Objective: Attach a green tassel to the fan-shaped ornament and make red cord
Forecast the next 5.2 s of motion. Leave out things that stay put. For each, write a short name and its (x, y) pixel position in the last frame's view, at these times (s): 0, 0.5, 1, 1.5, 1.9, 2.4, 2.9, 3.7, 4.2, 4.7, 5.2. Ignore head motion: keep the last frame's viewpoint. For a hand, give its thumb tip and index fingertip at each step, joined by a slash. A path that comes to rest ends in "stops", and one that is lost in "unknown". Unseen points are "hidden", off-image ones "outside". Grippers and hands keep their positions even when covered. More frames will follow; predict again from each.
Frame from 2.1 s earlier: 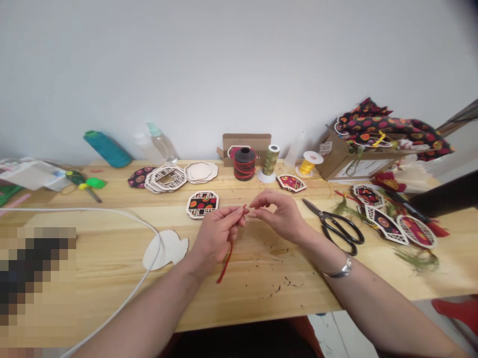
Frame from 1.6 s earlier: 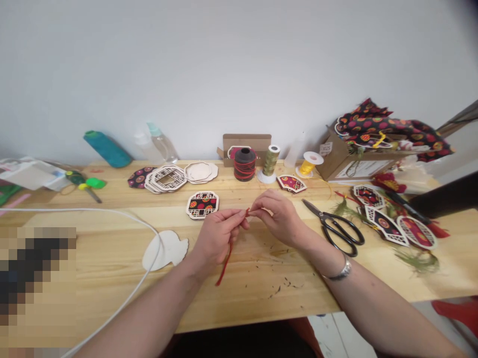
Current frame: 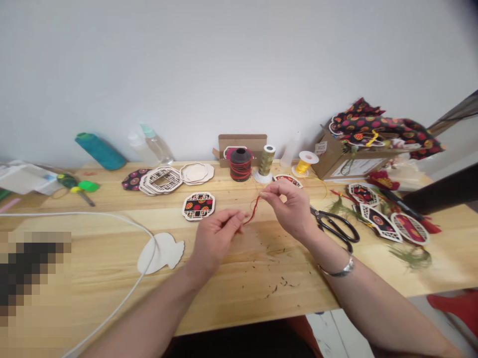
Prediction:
red cord bundle: (253, 212) (241, 220) (239, 231) (239, 238) (239, 240) (236, 253) stops
black scissors: (333, 225) (333, 225) (333, 225) (333, 225) (333, 225) (333, 225) (326, 223) (286, 228) (272, 223) (272, 225) (286, 226)
right hand: (262, 193)/(264, 200) (249, 229)/(250, 236) (242, 265)/(248, 271) (243, 294)/(247, 300) (244, 292)/(247, 298) (284, 231)/(276, 232) (338, 230)/(333, 225) (276, 237)/(286, 237) (258, 229)/(281, 230) (259, 233)/(278, 235) (282, 235)/(294, 231)

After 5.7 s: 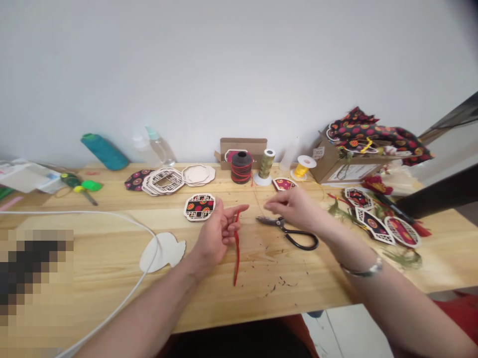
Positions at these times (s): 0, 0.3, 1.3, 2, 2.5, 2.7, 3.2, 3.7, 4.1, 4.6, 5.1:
red cord bundle: (238, 249) (239, 248) (246, 252) (242, 240) (238, 238) (237, 238) (230, 242) (214, 229) (237, 228) (239, 229) (235, 231)
thin red thread: (255, 197) hidden hidden (259, 200) (254, 198) (255, 190) (256, 102) hidden (229, 175) (231, 203) (232, 197)
left hand: (225, 195)/(250, 207) (225, 197)/(251, 205) (253, 223)/(258, 223) (246, 213)/(249, 216) (243, 211)/(248, 217) (243, 210)/(248, 215) (243, 210)/(247, 214) (211, 194)/(218, 194) (248, 214)/(251, 223) (248, 215)/(251, 223) (244, 211)/(246, 217)
right hand: (269, 207)/(271, 216) (237, 222)/(237, 221) (252, 216)/(251, 221) (269, 211)/(271, 219) (259, 208)/(259, 215) (259, 198)/(262, 207) (270, 70)/(278, 84) unknown

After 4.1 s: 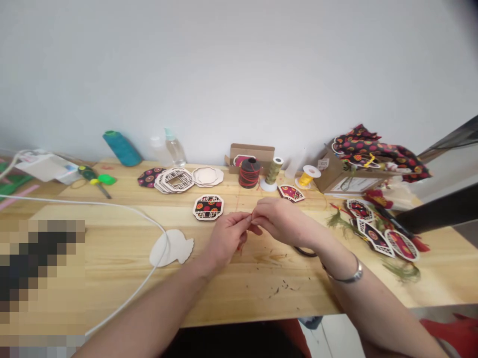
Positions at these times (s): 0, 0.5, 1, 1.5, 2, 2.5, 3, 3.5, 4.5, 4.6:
red cord bundle: (246, 229) (246, 230) (243, 231) (239, 232) (244, 231) (243, 232) (242, 237) (259, 208) (249, 213) (243, 221)
thin red thread: (250, 179) (240, 204) (241, 199) (242, 199) (242, 199) (242, 199) (242, 199) (244, 197) stops
left hand: (256, 216)/(259, 225) (256, 217)/(257, 224) (252, 213)/(254, 219) (249, 209)/(250, 214) (253, 214)/(256, 218) (253, 213)/(255, 218) (254, 216)/(252, 228) (253, 216)/(259, 222) (257, 217)/(255, 223) (253, 214)/(252, 222)
right hand: (255, 219)/(257, 229) (261, 212)/(261, 219) (256, 203)/(253, 212) (255, 241)/(256, 243) (253, 209)/(253, 213) (257, 199)/(251, 209) (251, 213)/(250, 212) (269, 194)/(271, 200) (249, 238)/(248, 244) (244, 246)/(247, 253)

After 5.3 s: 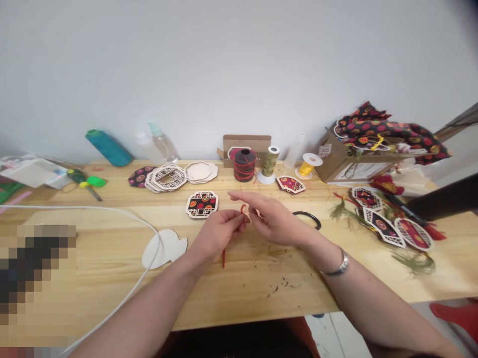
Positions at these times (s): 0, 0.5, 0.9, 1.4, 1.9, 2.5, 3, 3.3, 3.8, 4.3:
black scissors: (303, 221) (303, 221) (303, 221) (303, 221) (303, 221) (303, 221) (291, 228) (296, 232) (272, 215) (273, 214)
thin red thread: (248, 195) (253, 198) (258, 193) hidden hidden (258, 205) (250, 202) (250, 203) hidden hidden
left hand: (249, 218)/(248, 225) (249, 215)/(252, 223) (248, 216)/(250, 219) (249, 216)/(250, 223) (248, 211)/(251, 221) (246, 211)/(248, 214) (242, 208)/(243, 210) (239, 205)/(241, 207) stops
right hand: (254, 214)/(229, 194) (259, 193)/(254, 195) (268, 184)/(263, 188) (250, 215)/(237, 200) (250, 210)/(250, 213) (282, 207)/(278, 203) (307, 236)/(297, 230) (298, 236)/(280, 238) (273, 194)/(258, 234) (271, 205)/(260, 235)

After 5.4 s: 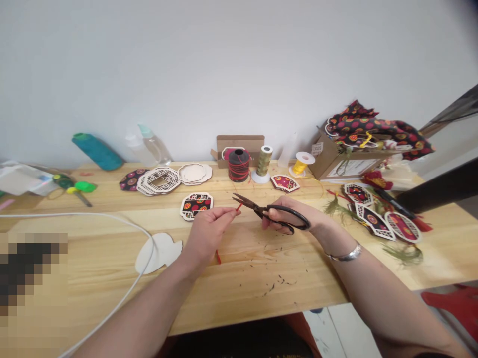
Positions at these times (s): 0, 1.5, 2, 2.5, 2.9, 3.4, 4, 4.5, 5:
red cord bundle: (218, 251) (217, 241) (218, 243) (217, 243) (218, 245) (220, 250) (256, 200) (271, 241) (239, 253)
black scissors: (271, 213) (320, 226) (329, 222) stops
left hand: (238, 211)/(240, 211) (231, 205)/(234, 208) (234, 207)/(237, 210) (233, 206)/(237, 208) (234, 206)/(237, 210) (240, 212)/(244, 217) (243, 215)/(245, 225) (232, 205)/(240, 196) (250, 216)/(253, 225)
right hand: (267, 213)/(268, 231) (317, 228)/(332, 235) (263, 201)/(254, 203) (238, 186)/(230, 182) (253, 182)/(247, 185) (237, 213)/(236, 211) (280, 173)/(283, 181) (263, 226)/(264, 234) (249, 215)/(250, 219)

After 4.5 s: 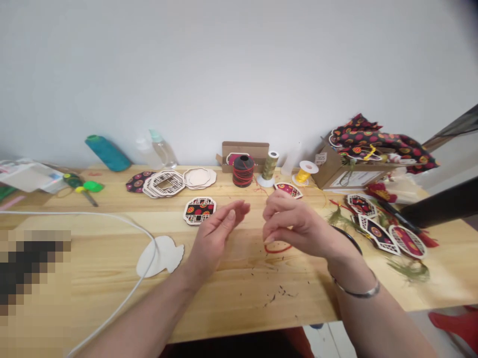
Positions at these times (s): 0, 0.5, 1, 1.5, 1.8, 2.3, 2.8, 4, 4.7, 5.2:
red cord bundle: (275, 250) (241, 260) (235, 264) (233, 257) stops
left hand: (236, 211)/(244, 203) (253, 223)/(256, 232) (254, 227)/(257, 229) (249, 221)/(252, 224) (248, 221)/(254, 222) (247, 219)/(251, 220) stops
right hand: (267, 234)/(268, 242) (252, 221)/(254, 226) (252, 217)/(256, 224) (251, 218)/(249, 218) (250, 215)/(250, 219) (251, 215)/(252, 220) (253, 214)/(251, 218) (249, 217)/(250, 221) stops

